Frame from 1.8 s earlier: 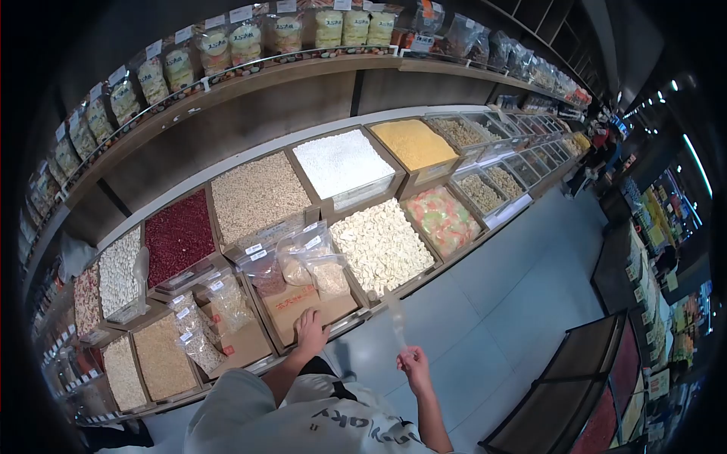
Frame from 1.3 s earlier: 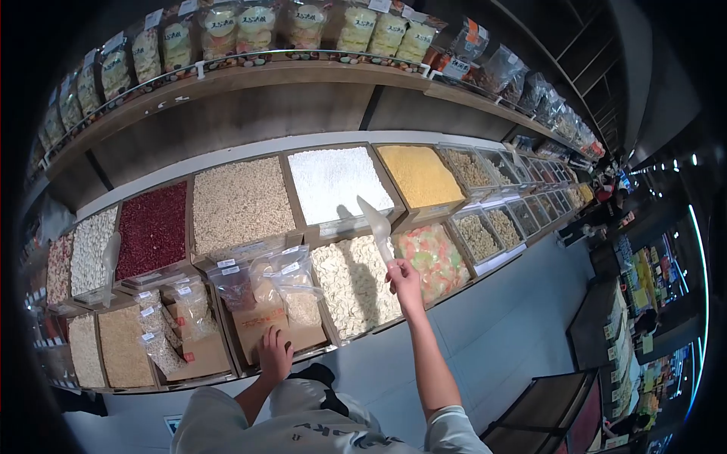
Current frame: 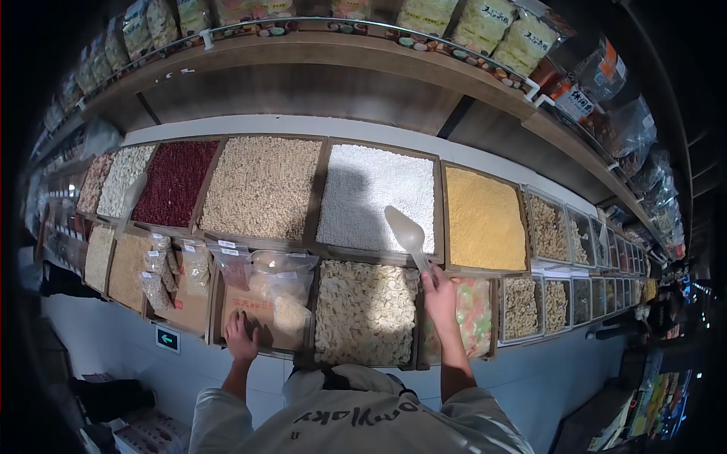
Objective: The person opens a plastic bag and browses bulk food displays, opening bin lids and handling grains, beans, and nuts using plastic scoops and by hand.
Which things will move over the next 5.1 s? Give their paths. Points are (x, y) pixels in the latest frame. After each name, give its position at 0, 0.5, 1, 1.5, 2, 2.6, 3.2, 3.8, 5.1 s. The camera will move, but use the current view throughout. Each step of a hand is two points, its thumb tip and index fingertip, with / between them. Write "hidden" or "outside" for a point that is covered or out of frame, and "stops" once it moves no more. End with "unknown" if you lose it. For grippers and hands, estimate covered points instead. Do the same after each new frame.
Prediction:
translucent plastic scoop: (410, 236) (389, 235) (444, 215) (435, 229) (443, 225) (432, 230) (427, 230) (422, 222) (378, 210)
right hand: (425, 273)/(429, 267) (412, 273)/(416, 266) (456, 251)/(453, 248) (451, 257)/(443, 265) (459, 260)/(451, 265) (445, 261)/(437, 264) (440, 262)/(433, 267) (433, 258)/(432, 255) (389, 247)/(394, 239)

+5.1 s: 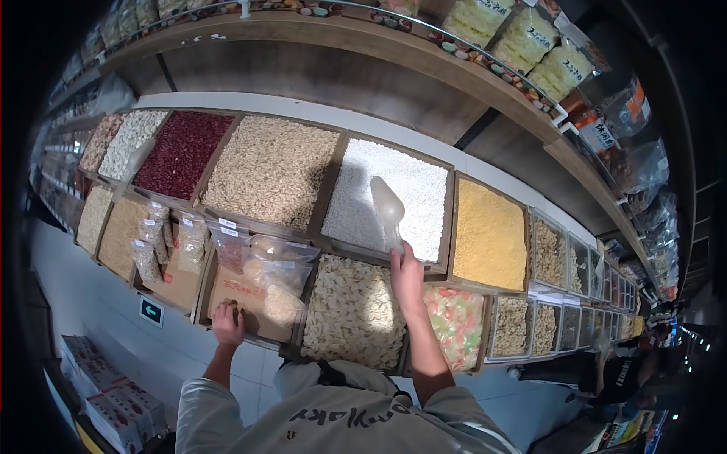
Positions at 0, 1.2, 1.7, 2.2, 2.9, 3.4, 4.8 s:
translucent plastic scoop: (390, 211) (379, 234) (444, 223) (406, 238) (409, 223) (434, 218) (444, 204)
right hand: (396, 250)/(402, 242) (393, 275)/(391, 268) (443, 261)/(448, 257) (415, 284)/(419, 276) (408, 264)/(412, 252) (434, 250)/(440, 243) (452, 240)/(446, 232)

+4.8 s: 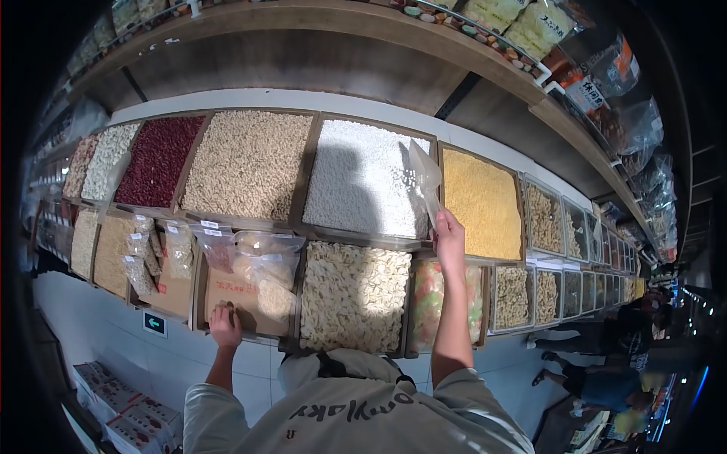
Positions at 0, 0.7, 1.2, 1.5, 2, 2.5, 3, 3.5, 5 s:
translucent plastic scoop: (427, 177) (397, 188) (420, 183) (410, 197) (394, 179) (363, 201) (408, 185) (377, 211) (420, 205)
right hand: (439, 214)/(432, 206) (399, 217)/(401, 211) (424, 224)/(424, 213) (412, 226)/(412, 226) (403, 224)/(409, 213) (379, 237)/(376, 230) (418, 221)/(409, 220) (401, 250)/(392, 245) (435, 235)/(427, 238)

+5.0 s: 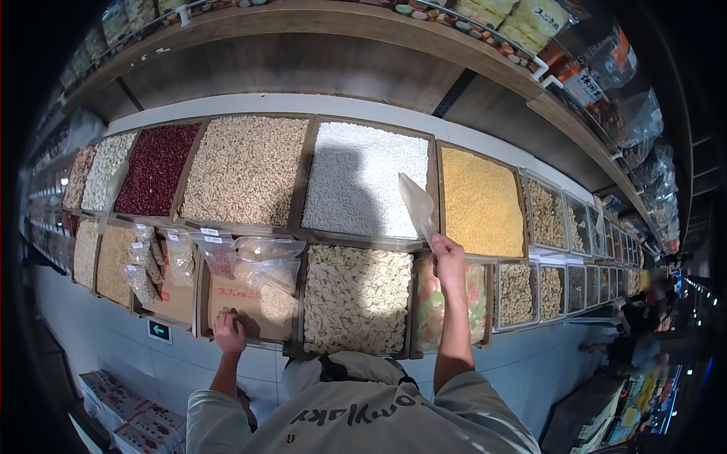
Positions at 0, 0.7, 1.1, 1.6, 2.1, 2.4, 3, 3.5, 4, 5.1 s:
translucent plastic scoop: (419, 205) (418, 206) (431, 205) (414, 200) (418, 201) (432, 201) (409, 206) (410, 206) (408, 204) (400, 212)
right hand: (436, 235)/(428, 238) (446, 240)/(437, 242) (441, 239)/(433, 244) (434, 233)/(426, 234) (443, 239)/(436, 244) (438, 239)/(432, 240) (426, 242)/(421, 238) (426, 239)/(420, 238) (424, 236)/(417, 237) (430, 252)/(426, 246)

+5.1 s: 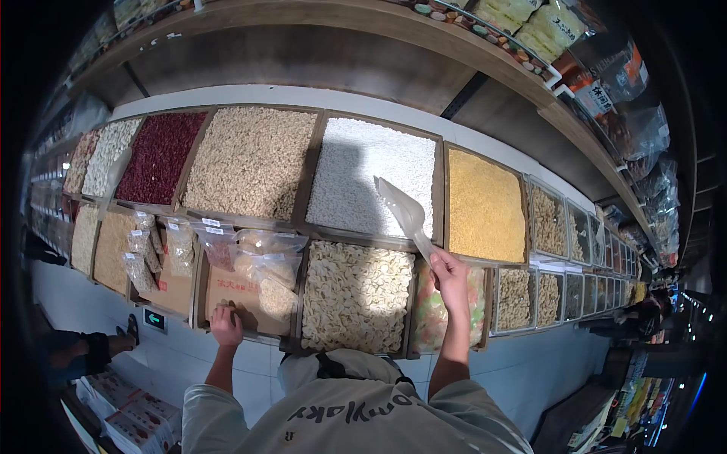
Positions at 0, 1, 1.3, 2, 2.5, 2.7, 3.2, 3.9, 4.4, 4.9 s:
translucent plastic scoop: (406, 212) (359, 166) (406, 179) (402, 205) (452, 208) (451, 207) (457, 202) (452, 179) (340, 170) (305, 170)
right hand: (434, 253)/(430, 247) (387, 200)/(371, 203) (421, 213)/(402, 208) (407, 250)/(393, 247) (441, 250)/(451, 254) (445, 250)/(453, 252) (448, 246)/(455, 250) (433, 232)/(447, 232) (315, 232)/(332, 212) (288, 226)/(298, 206)

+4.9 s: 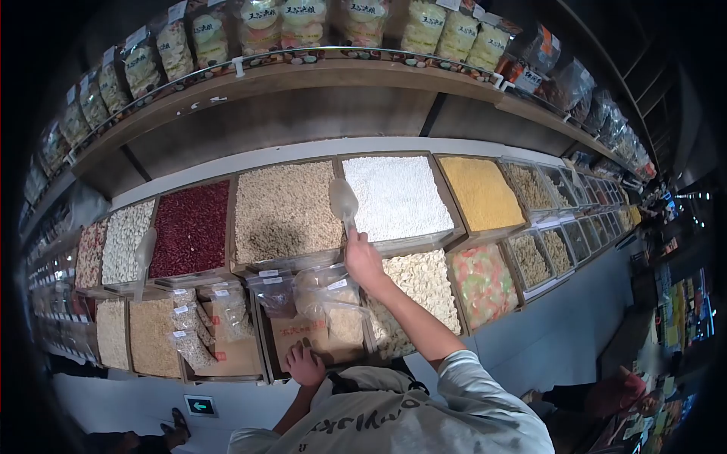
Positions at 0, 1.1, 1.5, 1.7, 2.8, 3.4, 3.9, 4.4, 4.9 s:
left hand: (316, 357)/(309, 349) (317, 358)/(310, 350) (318, 357)/(309, 348) (319, 348)/(306, 336) (331, 354)/(327, 350) (331, 348)/(329, 348) (335, 349)/(331, 348) (351, 356)/(344, 358) (398, 389)/(390, 388)
right hand: (353, 246)/(356, 229) (387, 265)/(393, 253) (390, 365)/(388, 356) (397, 367)/(394, 357) (400, 364)/(398, 355) (400, 365)/(397, 355) (410, 378)/(409, 370) (465, 420)/(462, 420) (475, 444)/(471, 445)

